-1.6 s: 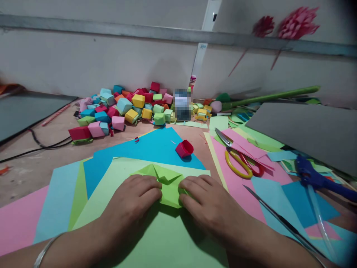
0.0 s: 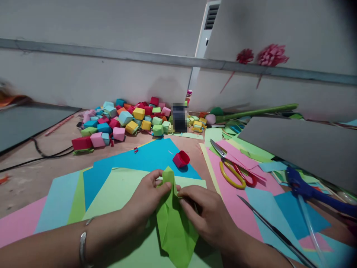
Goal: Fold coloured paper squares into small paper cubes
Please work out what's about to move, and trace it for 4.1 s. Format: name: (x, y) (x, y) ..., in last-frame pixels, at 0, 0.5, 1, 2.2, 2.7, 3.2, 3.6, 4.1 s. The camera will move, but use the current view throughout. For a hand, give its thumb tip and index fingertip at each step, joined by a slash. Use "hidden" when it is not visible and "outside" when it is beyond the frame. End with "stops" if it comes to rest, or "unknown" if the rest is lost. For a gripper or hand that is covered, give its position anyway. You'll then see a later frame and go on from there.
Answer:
creased lime green paper: (175, 222) (177, 229) (184, 216) (190, 228) (187, 225) (190, 236) (185, 238) (186, 194)
left hand: (178, 183)/(173, 179) (176, 198)/(184, 197) (184, 193)/(177, 189) (182, 191)/(194, 196) (181, 187)/(191, 195) (188, 198)/(196, 214) (190, 197)/(197, 213) (176, 179)/(193, 205)
right hand: (185, 199)/(179, 201) (185, 201)/(183, 200) (190, 185)/(186, 186) (192, 192)/(198, 198) (202, 197)/(191, 197) (198, 203)/(195, 207) (201, 207)/(197, 210) (188, 202)/(185, 204)

